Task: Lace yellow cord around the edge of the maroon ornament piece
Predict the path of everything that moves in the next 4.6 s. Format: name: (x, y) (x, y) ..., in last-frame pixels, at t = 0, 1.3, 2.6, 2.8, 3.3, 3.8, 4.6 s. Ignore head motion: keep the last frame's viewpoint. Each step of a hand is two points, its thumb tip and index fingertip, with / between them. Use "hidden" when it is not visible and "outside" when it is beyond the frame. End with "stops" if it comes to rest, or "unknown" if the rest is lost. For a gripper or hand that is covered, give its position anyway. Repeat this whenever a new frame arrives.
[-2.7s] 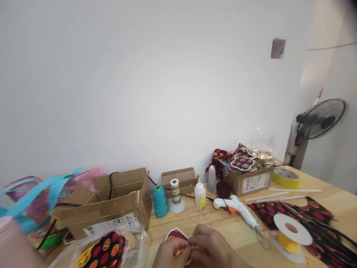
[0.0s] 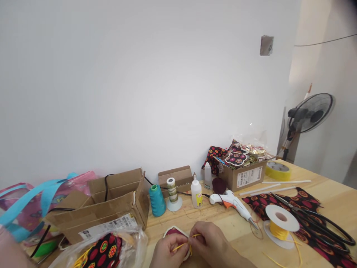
right hand: (195, 239)/(192, 243) (194, 240)/(191, 242) (190, 241)/(191, 248) (195, 228)/(190, 238) (187, 240)/(182, 233) (193, 245)/(185, 240) (194, 243)/(190, 245)

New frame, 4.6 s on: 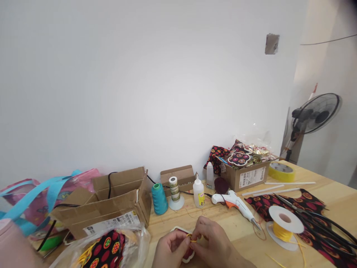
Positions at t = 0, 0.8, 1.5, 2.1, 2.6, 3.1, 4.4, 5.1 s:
left hand: (192, 236)/(192, 243) (192, 236)/(192, 241) (194, 239)/(188, 235) (192, 239)/(187, 237) (192, 242)/(191, 239) (194, 241)/(195, 248) (194, 241)/(193, 245) (194, 242)/(192, 245)
right hand: (196, 241)/(192, 244) (196, 243)/(192, 244) (191, 238)/(191, 241) (237, 212)/(242, 252) (193, 244)/(191, 246) (196, 242)/(193, 243) (202, 223)/(203, 229) (207, 214)/(205, 209)

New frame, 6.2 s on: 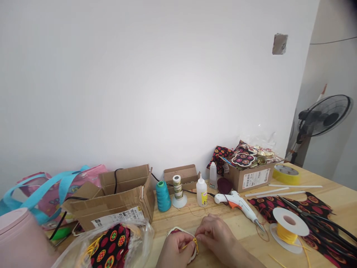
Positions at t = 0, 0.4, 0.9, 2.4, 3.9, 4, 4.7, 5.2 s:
left hand: (194, 241)/(198, 247) (194, 238)/(199, 246) (193, 236)/(195, 244) (197, 234)/(199, 247) (198, 236)/(198, 239) (196, 233)/(197, 240) (197, 234)/(198, 239) (198, 237)/(194, 241)
right hand: (198, 237)/(195, 239) (201, 231)/(199, 236) (200, 232)/(198, 238) (199, 231)/(196, 236) (200, 228)/(197, 234) (199, 228)/(198, 235) (200, 229)/(197, 235) (201, 232)/(198, 238)

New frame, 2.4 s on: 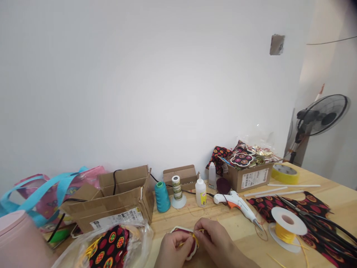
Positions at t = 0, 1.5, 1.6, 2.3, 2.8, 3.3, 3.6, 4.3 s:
left hand: (196, 234)/(198, 247) (197, 237)/(197, 239) (195, 234)/(197, 240) (197, 235)/(197, 239) (197, 238)/(193, 241) (196, 236)/(195, 239) (199, 238)/(198, 244) (196, 235)/(197, 246)

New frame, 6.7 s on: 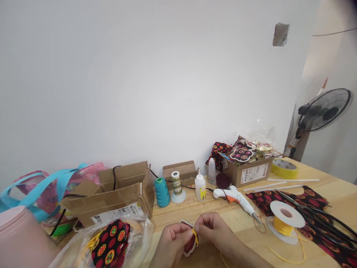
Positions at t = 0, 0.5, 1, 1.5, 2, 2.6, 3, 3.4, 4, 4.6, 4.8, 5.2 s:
maroon ornament piece with white edge: (188, 239) (189, 241) (186, 235) (190, 240) (191, 233) (188, 228) (187, 228) (183, 226) (179, 224) (181, 226) stops
length of yellow cord: (195, 233) (196, 237) (190, 223) (184, 219) (191, 224) (199, 241) (199, 228) (197, 225) (204, 222) (194, 236) stops
left hand: (193, 228)/(193, 238) (195, 231)/(196, 240) (185, 223)/(185, 233) (181, 222)/(177, 221) (186, 220)/(187, 228) (195, 232)/(197, 238) (194, 230)/(195, 237) (190, 226)/(192, 233) (188, 223)/(189, 229) (193, 227)/(193, 236) (193, 227)/(192, 239) (189, 225)/(188, 247)
right hand: (192, 226)/(196, 233) (196, 226)/(198, 234) (204, 211)/(206, 217) (200, 215)/(203, 222) (195, 231)/(191, 228) (198, 235)/(192, 232) (211, 213)/(210, 213) (212, 211)/(212, 209) (242, 192)/(237, 203) (194, 243)/(192, 234) (197, 233)/(195, 237) (197, 228)/(196, 236)

